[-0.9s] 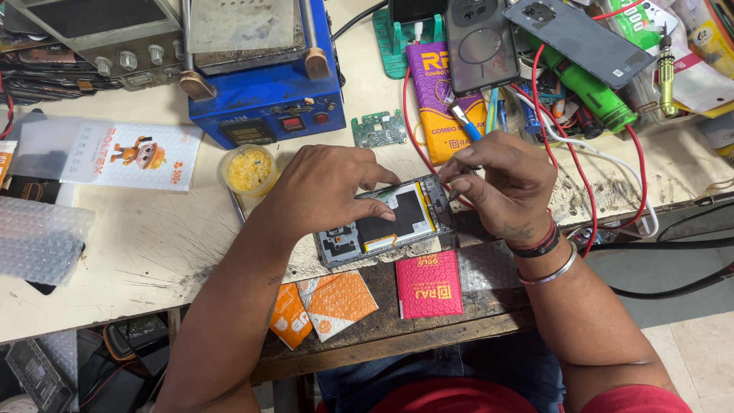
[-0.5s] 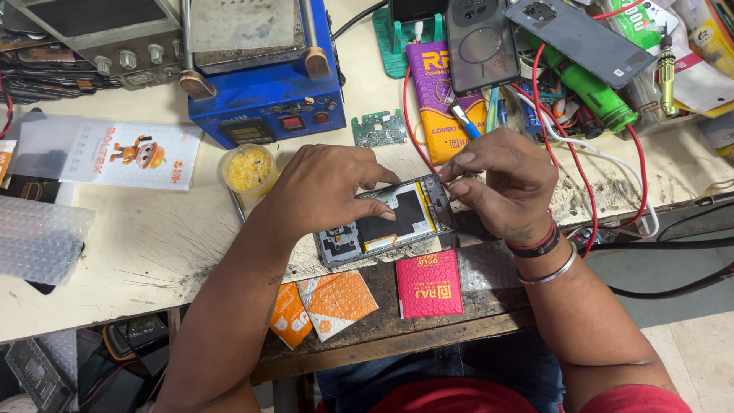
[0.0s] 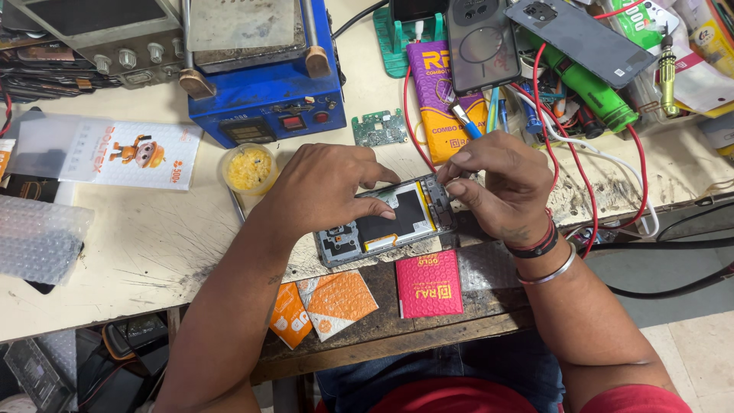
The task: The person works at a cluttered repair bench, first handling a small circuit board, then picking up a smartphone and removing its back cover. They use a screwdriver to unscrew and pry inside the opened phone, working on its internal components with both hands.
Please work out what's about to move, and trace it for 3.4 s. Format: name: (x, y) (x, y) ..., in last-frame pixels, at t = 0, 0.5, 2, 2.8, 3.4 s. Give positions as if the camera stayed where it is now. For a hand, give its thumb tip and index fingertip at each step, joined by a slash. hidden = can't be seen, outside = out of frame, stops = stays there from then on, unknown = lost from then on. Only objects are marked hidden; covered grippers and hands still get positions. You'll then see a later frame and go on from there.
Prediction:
left hand: (390, 223)/(395, 181) (389, 221)/(393, 180) (387, 213)/(390, 177) (383, 210)/(388, 175) (383, 209)/(388, 175)

